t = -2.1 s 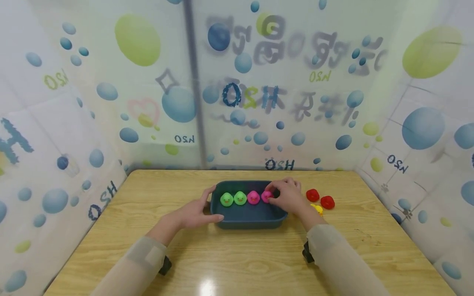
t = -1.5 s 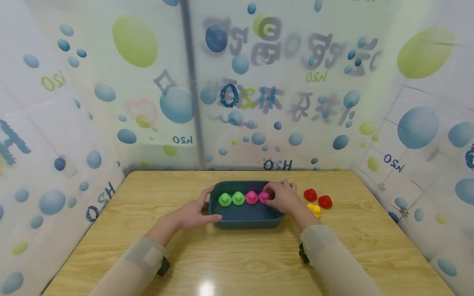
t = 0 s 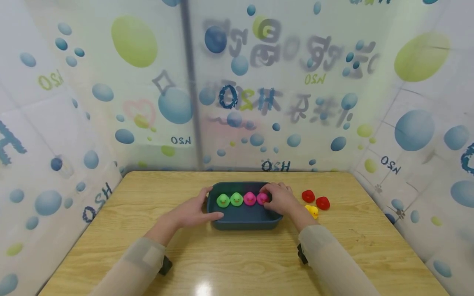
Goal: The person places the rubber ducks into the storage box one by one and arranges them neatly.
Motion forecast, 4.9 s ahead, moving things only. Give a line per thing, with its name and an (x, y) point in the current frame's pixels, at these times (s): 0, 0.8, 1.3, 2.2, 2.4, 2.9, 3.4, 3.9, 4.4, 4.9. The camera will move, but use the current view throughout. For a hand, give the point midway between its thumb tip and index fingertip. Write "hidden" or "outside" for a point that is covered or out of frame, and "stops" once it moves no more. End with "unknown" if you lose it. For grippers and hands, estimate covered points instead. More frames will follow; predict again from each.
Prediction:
red rubber duck: (323, 203) (323, 203) (323, 203) (323, 203) (323, 203) (323, 203) (323, 205) (323, 199) (301, 197) (281, 200)
right hand: (258, 199) (258, 197) (271, 190) (323, 194) (325, 200) (321, 206) (321, 207) (318, 200) (298, 198) (278, 202)

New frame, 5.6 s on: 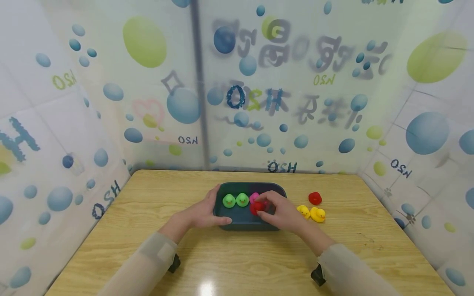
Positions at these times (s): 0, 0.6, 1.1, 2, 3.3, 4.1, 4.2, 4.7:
red rubber duck: (258, 207) (236, 208) (230, 212) stops
right hand: (253, 208) (231, 209) (226, 212) (226, 211) (272, 205) (312, 210) (314, 210) (317, 216)

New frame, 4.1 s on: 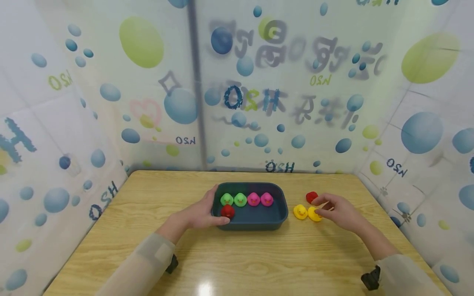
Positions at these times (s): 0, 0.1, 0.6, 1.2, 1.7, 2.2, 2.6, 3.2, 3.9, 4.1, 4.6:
yellow rubber duck: (315, 214) (315, 214) (315, 214) (316, 214) (316, 214) (306, 207) (288, 208) (263, 208) (244, 207) (244, 208) (243, 213)
right hand: (310, 209) (312, 210) (314, 215) (314, 217) (314, 215) (304, 208) (286, 210) (261, 209) (240, 208) (240, 209) (240, 212)

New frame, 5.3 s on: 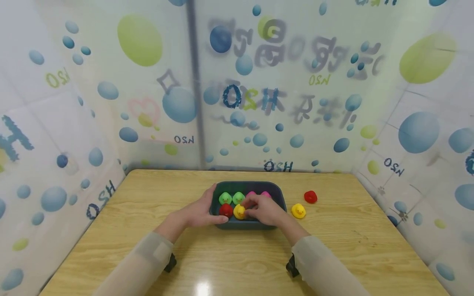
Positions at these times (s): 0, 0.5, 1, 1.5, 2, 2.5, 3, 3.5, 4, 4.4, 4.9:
right hand: (239, 210) (239, 210) (239, 209) (239, 209) (239, 209) (240, 204) (256, 198) (289, 198) (298, 209) stops

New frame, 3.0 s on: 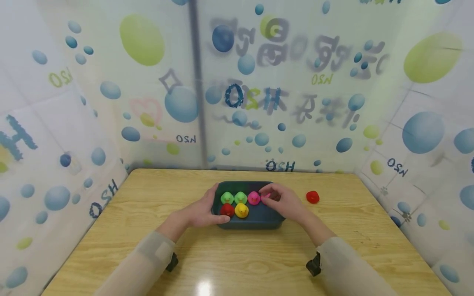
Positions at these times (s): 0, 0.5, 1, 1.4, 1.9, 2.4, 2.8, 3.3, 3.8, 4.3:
yellow rubber duck: (300, 211) (300, 211) (300, 211) (300, 211) (300, 211) (302, 201) (293, 198) (281, 198) (268, 198) (262, 202)
right hand: (258, 197) (291, 198) (300, 209) (298, 213) (298, 212) (300, 201) (291, 199) (278, 198) (265, 199) (259, 203)

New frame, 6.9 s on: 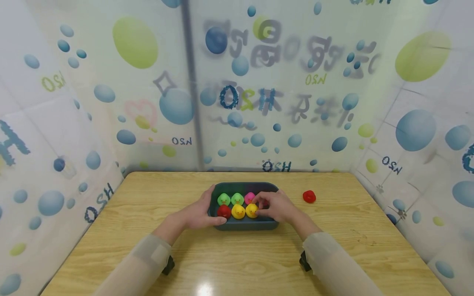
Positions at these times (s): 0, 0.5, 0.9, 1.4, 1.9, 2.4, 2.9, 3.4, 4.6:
red rubber duck: (309, 197) (309, 197) (309, 197) (309, 197) (309, 197) (309, 197) (309, 196) (307, 198) (302, 213)
right hand: (251, 209) (250, 209) (251, 208) (262, 199) (292, 199) (309, 201) (306, 196) (305, 199) (299, 215)

